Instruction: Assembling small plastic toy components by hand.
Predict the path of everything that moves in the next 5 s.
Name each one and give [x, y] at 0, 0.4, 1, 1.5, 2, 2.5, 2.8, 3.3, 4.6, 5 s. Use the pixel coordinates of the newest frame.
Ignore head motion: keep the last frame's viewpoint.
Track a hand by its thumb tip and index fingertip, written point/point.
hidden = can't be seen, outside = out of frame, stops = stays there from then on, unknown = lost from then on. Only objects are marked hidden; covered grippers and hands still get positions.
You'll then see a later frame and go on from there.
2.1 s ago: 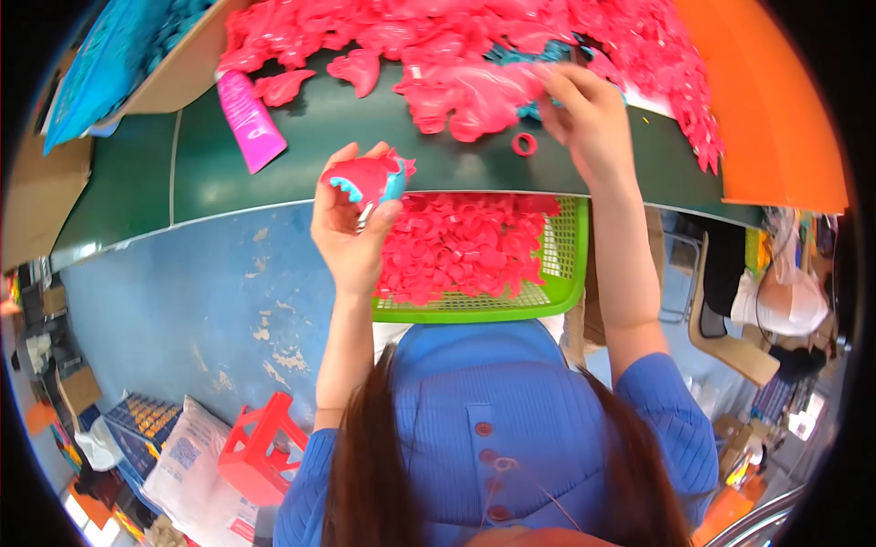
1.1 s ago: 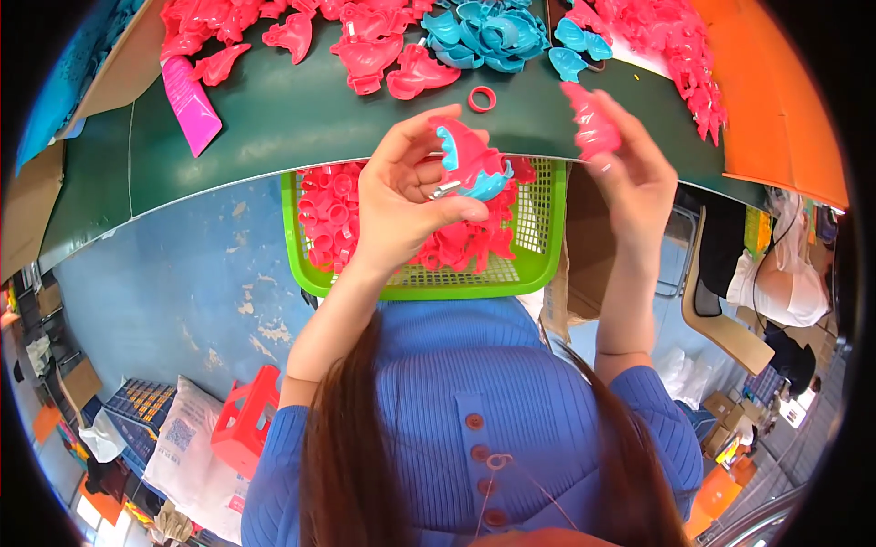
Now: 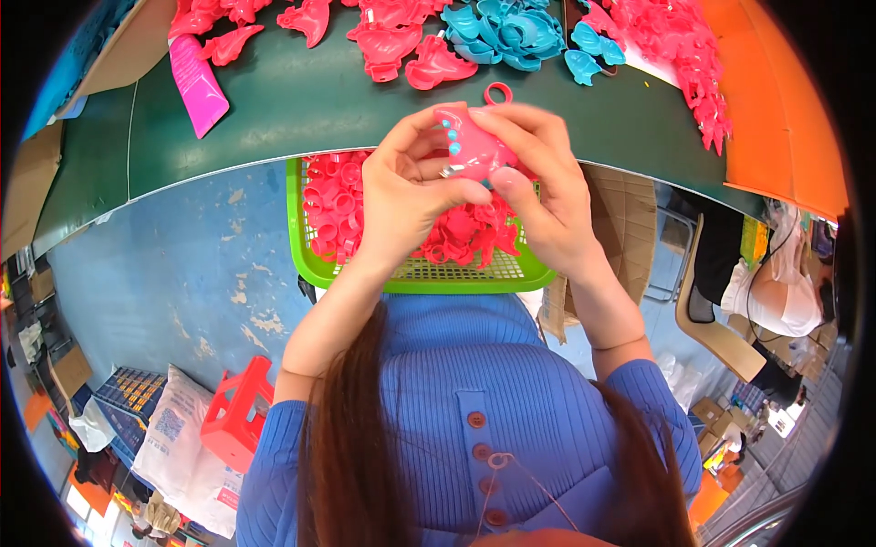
pink and blue toy body: [468, 148] [473, 169] [469, 153] [471, 138] [471, 147] [468, 145] [487, 129] [472, 172] [413, 147] [460, 155]
pink toy shell half: [485, 142] [475, 145] [493, 135] [499, 137] [500, 146] [498, 142] [499, 107] [482, 146] [418, 122] [466, 133]
small pink plastic ring: [498, 94] [498, 94] [498, 94] [498, 94] [498, 94] [498, 94] [498, 94] [498, 94] [465, 140] [506, 146]
left hand: [488, 189]/[447, 109] [483, 215]/[467, 118] [440, 155]/[444, 105] [483, 193]/[431, 104] [487, 204]/[435, 114] [489, 198]/[434, 116] [492, 207]/[434, 124] [495, 218]/[464, 136] [405, 165]/[396, 120] [465, 179]/[441, 129]
right hand: [485, 187]/[483, 117] [479, 208]/[497, 129] [507, 203]/[499, 116] [490, 189]/[503, 111] [482, 201]/[502, 121] [473, 198]/[497, 113] [482, 163]/[512, 90] [505, 183]/[498, 152] [469, 165]/[469, 121] [493, 175]/[499, 130]

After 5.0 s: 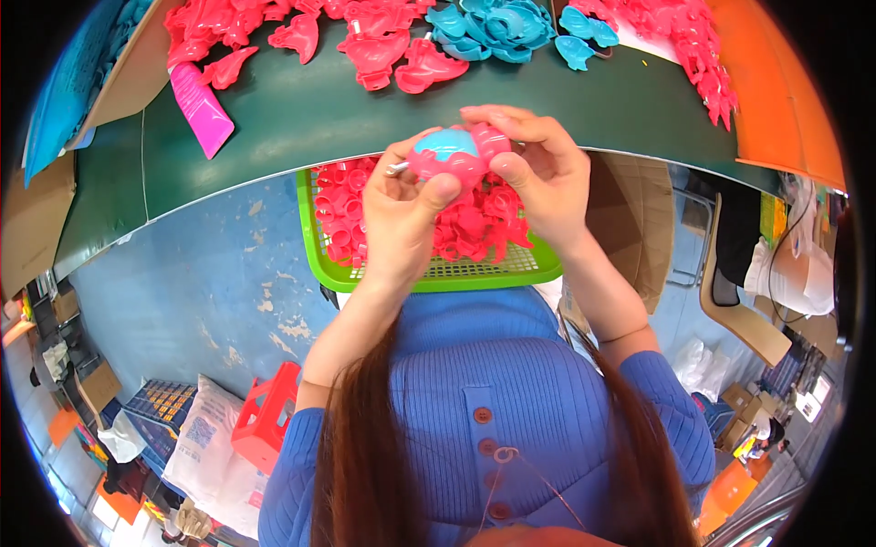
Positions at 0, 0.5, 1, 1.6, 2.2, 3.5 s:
pink and blue toy body: [452, 155] [605, 204] hidden hidden hidden hidden
left hand: [456, 179]/[433, 131] [551, 399]/[594, 421] [666, 330]/[722, 340] unknown
right hand: [486, 171]/[486, 126] [613, 204]/[620, 205] [545, 222]/[546, 223] [527, 225]/[528, 225] [566, 227]/[569, 226] unknown

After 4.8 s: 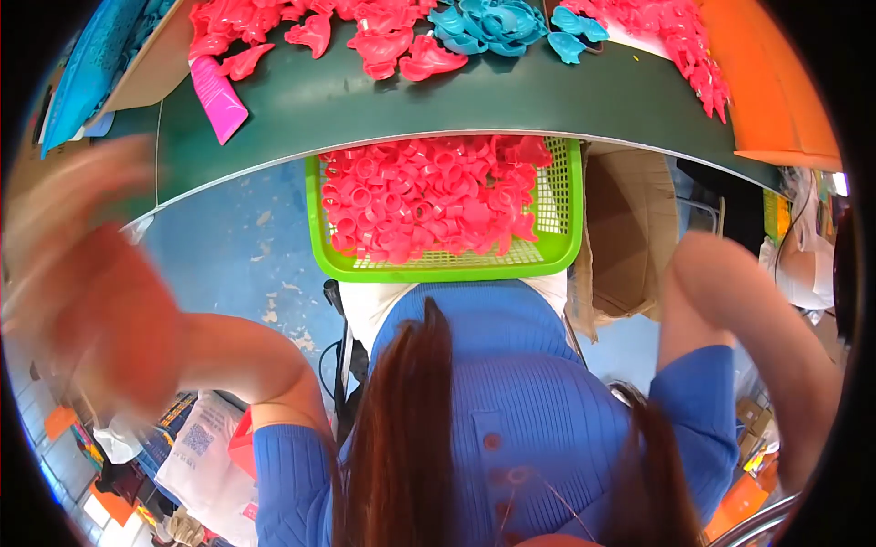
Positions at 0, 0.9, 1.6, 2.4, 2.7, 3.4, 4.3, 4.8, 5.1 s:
pink toy shell half: hidden hidden [482, 110] [455, 123] [450, 108] [440, 141] [255, 87] [264, 68] [258, 64]
small metal pin: hidden hidden hidden hidden hidden [469, 79] [487, 74] [600, 71] [628, 77]
right hand: [783, 302]/[793, 281] outside/[616, 9] [563, 96]/[573, 90] [607, 7]/[612, 4] [574, 42]/[574, 42] [492, 89]/[485, 69] [501, 89]/[490, 67] [599, 79]/[598, 69] [631, 80]/[630, 74]

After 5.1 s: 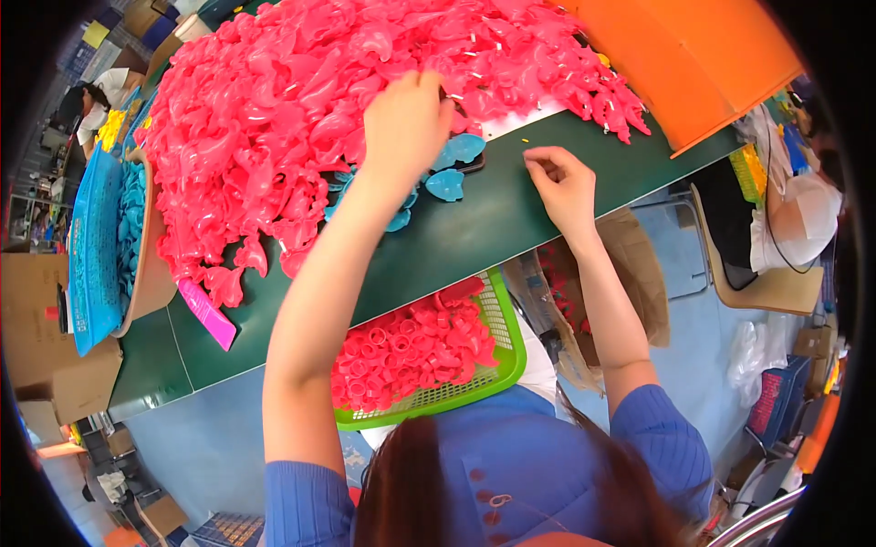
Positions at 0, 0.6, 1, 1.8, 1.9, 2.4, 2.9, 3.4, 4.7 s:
small metal pin: [528, 160] [541, 133] [541, 138] [548, 127] [558, 122] [476, 239] [398, 300] [400, 292] [370, 300]
pink toy shell half: hidden hidden hidden [522, 107] [524, 108] [431, 228] [365, 279] [361, 291] [340, 319]
left hand: [444, 102]/[435, 90] [529, 115]/[524, 107] [526, 95]/[509, 73] [522, 104]/[518, 81] [524, 103]/[524, 86] [437, 262]/[429, 237] [367, 290]/[350, 283] [374, 299]/[346, 274] [333, 335]/[328, 299]
right hand: [532, 162]/[530, 156] [543, 142]/[544, 135] [543, 144]/[544, 137] [552, 132]/[553, 127] [563, 126]/[561, 120] [492, 244]/[484, 230] [412, 307]/[402, 296] [420, 297]/[411, 289] [404, 144]/[401, 133]

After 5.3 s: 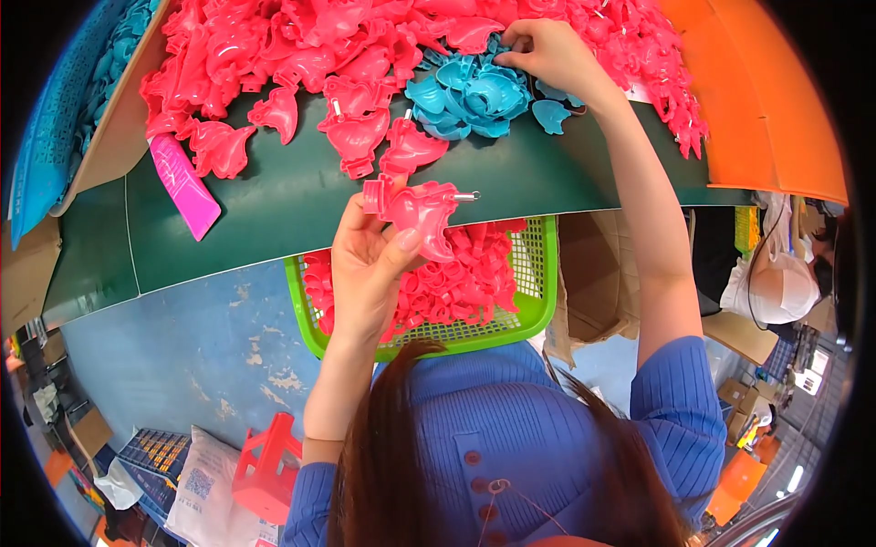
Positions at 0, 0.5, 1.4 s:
small metal pin: [467, 197] [441, 178] [398, 163]
pink toy shell half: [416, 215] [396, 213] [400, 216]
small blue plastic piece: [498, 52] [530, 65] [419, 190]
left hand: [411, 233]/[393, 179] [408, 238]/[370, 188] [452, 241]/[375, 211]
right hand: [507, 51]/[508, 42] [543, 66]/[533, 55] [442, 208]/[435, 188]

